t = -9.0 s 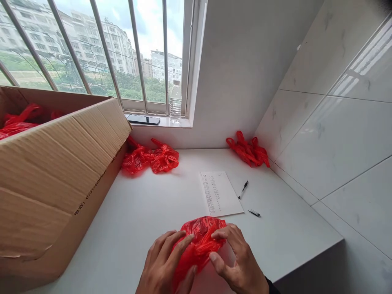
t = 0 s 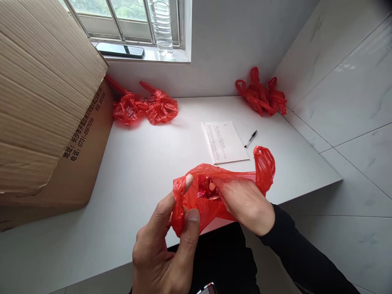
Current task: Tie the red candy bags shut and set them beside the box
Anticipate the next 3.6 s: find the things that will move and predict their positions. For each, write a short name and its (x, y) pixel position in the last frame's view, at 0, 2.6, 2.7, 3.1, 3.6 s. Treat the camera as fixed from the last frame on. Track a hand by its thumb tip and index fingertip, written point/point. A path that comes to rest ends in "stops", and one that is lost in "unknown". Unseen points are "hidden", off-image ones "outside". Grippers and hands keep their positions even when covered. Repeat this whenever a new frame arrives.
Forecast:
red plastic candy bag: (208, 196) (217, 265) (214, 256) hidden (216, 256)
right hand: (221, 191)/(217, 198) (240, 244)/(237, 256) (243, 238)/(237, 246) unknown

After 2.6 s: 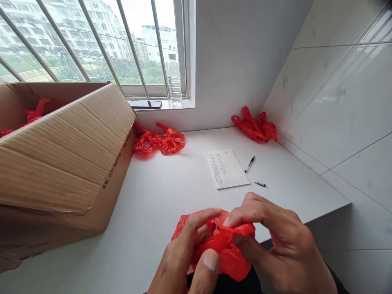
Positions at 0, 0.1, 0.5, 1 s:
red plastic candy bag: (214, 243) (214, 243) (200, 243) (216, 247)
right hand: (229, 235)/(224, 235) (231, 232)/(224, 230) (222, 244)/(206, 232) (228, 226)/(217, 222)

